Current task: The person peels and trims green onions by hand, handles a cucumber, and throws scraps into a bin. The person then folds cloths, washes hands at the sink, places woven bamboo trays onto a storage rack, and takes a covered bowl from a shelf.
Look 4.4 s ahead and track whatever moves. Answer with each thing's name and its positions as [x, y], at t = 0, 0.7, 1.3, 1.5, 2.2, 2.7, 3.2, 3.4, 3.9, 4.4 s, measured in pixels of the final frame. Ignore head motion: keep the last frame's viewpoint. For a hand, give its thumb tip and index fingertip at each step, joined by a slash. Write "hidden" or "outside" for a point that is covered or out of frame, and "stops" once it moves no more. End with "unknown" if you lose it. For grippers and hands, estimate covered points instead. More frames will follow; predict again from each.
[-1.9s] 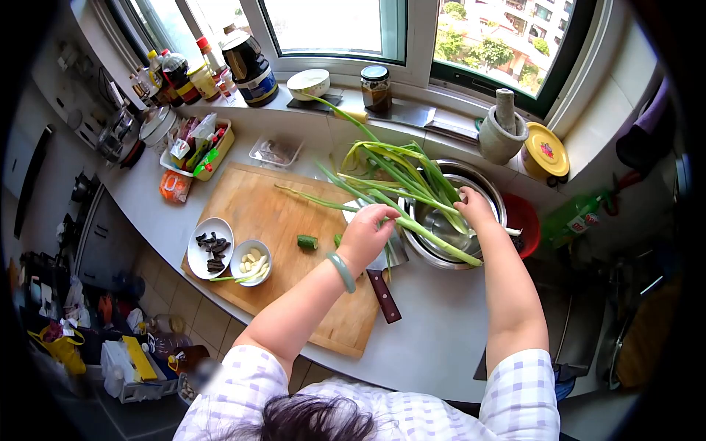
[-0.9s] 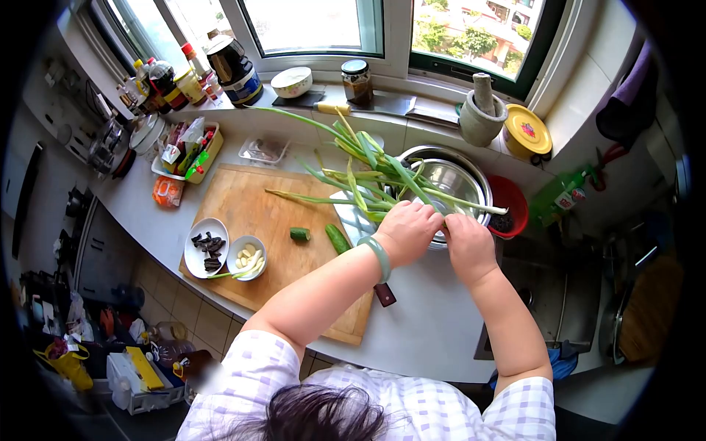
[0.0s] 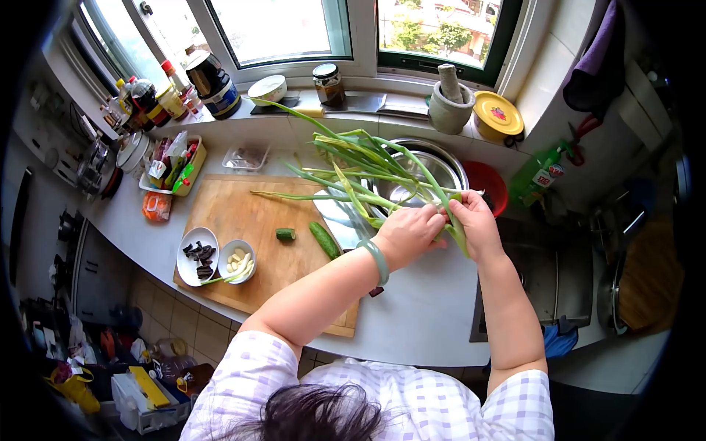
green onion with a short thick stalk: [428, 179] [485, 176] [447, 290] [447, 291] [426, 266] [444, 181] [398, 181] [393, 192] stops
slender green onion with a long white stem: [402, 180] [402, 180] [402, 180] [402, 180] [402, 180] [402, 180] [402, 180] [398, 179] [400, 164] [370, 201]
bunch of green onion peels and leaves: hidden [415, 275] [373, 273] [373, 286] [305, 268] [266, 270] [278, 270] [276, 270] [279, 273] [364, 237]
left hand: [442, 242]/[436, 223] [426, 290]/[414, 288] [386, 280]/[405, 263] [388, 294]/[399, 283] [323, 266]/[315, 265] [269, 266]/[269, 264] [283, 266]/[284, 266] [285, 268]/[285, 268] [300, 271]/[294, 271] [371, 240]/[383, 222]
right hand: [452, 200]/[451, 197] [493, 199]/[495, 201] [468, 307]/[465, 304] [477, 306]/[476, 299] [439, 281]/[442, 275] [450, 214]/[451, 202] [409, 198]/[408, 189] [410, 190]/[408, 182] [434, 185]/[430, 175] [446, 258]/[445, 245]

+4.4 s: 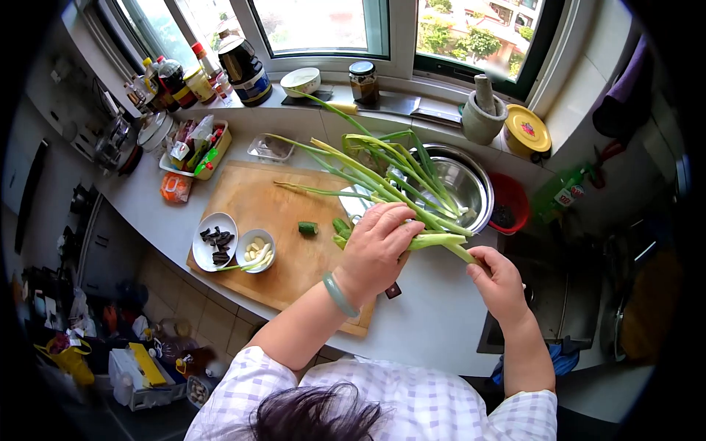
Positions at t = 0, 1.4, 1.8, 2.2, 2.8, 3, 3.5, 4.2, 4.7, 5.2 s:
slender green onion with a long white stem: [406, 205] [480, 242] [593, 266] [534, 281] [491, 252] [488, 257] [483, 257] [525, 277] [512, 277] [512, 281]
bunch of green onion peels and leaves: [397, 240] [407, 287] [361, 279] [354, 278] [414, 305] [411, 310] [407, 290] [382, 282] [402, 299] [399, 304]
left hand: [404, 243]/[418, 227] [428, 297]/[427, 295] [363, 293]/[368, 286] [365, 274]/[364, 269] [436, 315]/[435, 311] [437, 311]/[437, 312] [423, 286]/[425, 289] [395, 266]/[399, 268] [418, 308]/[422, 300] [415, 306]/[414, 311]
right hand: [471, 268]/[471, 255] [486, 241]/[478, 240] [623, 254]/[618, 242] [559, 262]/[547, 250] [500, 246]/[487, 240] [500, 245]/[485, 238] [493, 251]/[481, 242] [544, 268]/[535, 264] [525, 266]/[519, 267] [528, 271]/[519, 266]

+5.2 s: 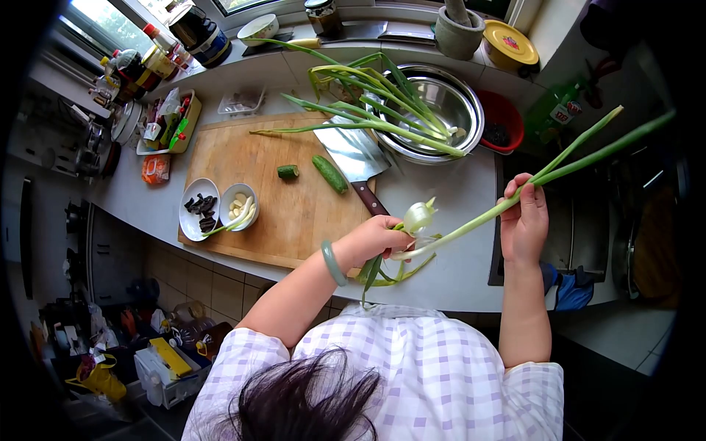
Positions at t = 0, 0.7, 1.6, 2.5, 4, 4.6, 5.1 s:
slender green onion with a long white stem: [518, 196] [526, 188] [510, 201] [520, 234] [454, 231] [484, 227] [480, 239]
bunch of green onion peels and leaves: [393, 236] [395, 234] [404, 257] [410, 221] [402, 199] [342, 188] [353, 229]
left hand: [410, 236]/[411, 242] [416, 237]/[420, 236] [409, 259]/[409, 259] [417, 219]/[416, 223] [415, 205]/[416, 206] [357, 189]/[361, 177] [356, 237]/[367, 226]
right hand: [535, 183]/[524, 178] [530, 178]/[523, 179] [504, 205]/[495, 206] [524, 230]/[515, 234] [465, 248]/[466, 250] [510, 247]/[505, 257] [499, 259]/[498, 260]

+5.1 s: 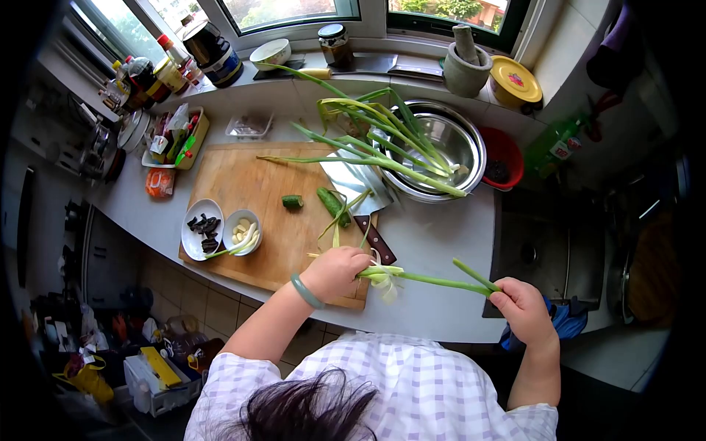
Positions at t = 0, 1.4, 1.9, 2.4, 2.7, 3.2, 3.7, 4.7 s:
slender green onion with a long white stem: [474, 288] [314, 246] [280, 232] stops
thick green onion with a pale green stem: [397, 166] [397, 166] [397, 166] [385, 161] [373, 156] [362, 173] [391, 190] [531, 233]
bunch of green onion peels and leaves: [355, 265] [196, 310] [217, 287] [246, 243] [302, 231] [344, 201] [374, 238] [310, 258]
left hand: [358, 272]/[368, 262] [188, 301]/[199, 299] [216, 280]/[227, 280] [257, 234]/[256, 228] [315, 215]/[317, 210] [342, 200]/[348, 182] [386, 244]/[386, 228] [312, 263]/[308, 251]
right hand: [492, 298]/[492, 299] [345, 273]/[344, 259] [338, 255]/[335, 249] [410, 172]/[411, 165] [405, 175]/[401, 178] [394, 213]/[393, 216] [407, 221]/[399, 224] [535, 246]/[517, 233]

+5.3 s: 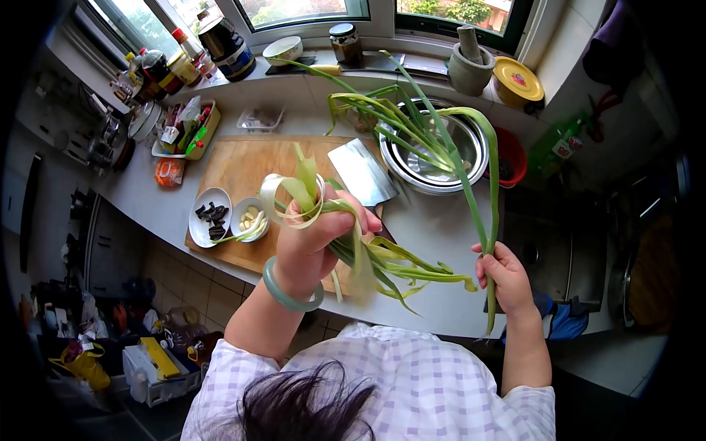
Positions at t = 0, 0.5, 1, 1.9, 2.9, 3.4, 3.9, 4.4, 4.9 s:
thick green onion with a pale green stem: [488, 245] [474, 253] [485, 263] [470, 238] [417, 272] [428, 216] [312, 222] [320, 218] [320, 218]
green onion with broad dark bent leaves: [420, 125] [420, 125] [420, 125] [420, 125] [420, 125] [420, 125] [420, 125] [420, 121] [444, 113]
bunch of green onion peels and leaves: [342, 229] [399, 230] [405, 240] [350, 210] [361, 252] [263, 254] [242, 256] [274, 234] [302, 225]
left hand: [349, 219]/[341, 210] [416, 243]/[424, 214] [433, 257]/[439, 245] [365, 204]/[361, 194] [378, 251]/[378, 246] [260, 224]/[262, 231] [232, 230]/[238, 235] [272, 215]/[273, 217] [315, 218]/[308, 211]
right hand: [485, 256]/[473, 251] [482, 268]/[472, 273] [470, 263]/[476, 265] [498, 260]/[496, 266] [444, 280]/[442, 275] [443, 244]/[438, 226] [326, 233]/[312, 217] [437, 149]/[440, 137] [458, 150]/[457, 144]

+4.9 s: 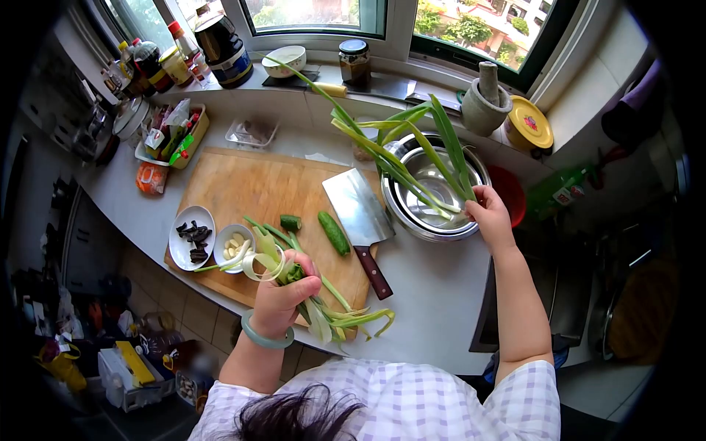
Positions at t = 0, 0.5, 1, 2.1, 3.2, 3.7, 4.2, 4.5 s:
green onion with broad dark bent leaves: [455, 157] [461, 241] [506, 255] [475, 275] [495, 325] [502, 343] [527, 309] [435, 279]
bunch of green onion peels and leaves: [302, 289] [420, 293] [441, 315] [406, 309] [380, 293] [394, 313] [311, 286] [175, 342]
left hand: [317, 283]/[309, 273] [439, 299]/[452, 292] [456, 325]/[472, 312] [417, 307]/[435, 292] [409, 282]/[402, 270] [404, 324]/[423, 312] [312, 250]/[316, 257] [135, 317]/[154, 315]
right hand: [467, 202]/[466, 194] [465, 285]/[457, 275] [499, 284]/[494, 277] [473, 342]/[462, 330] [513, 350]/[492, 350] [555, 352]/[507, 361] [534, 353]/[536, 341] [451, 322]/[445, 301]

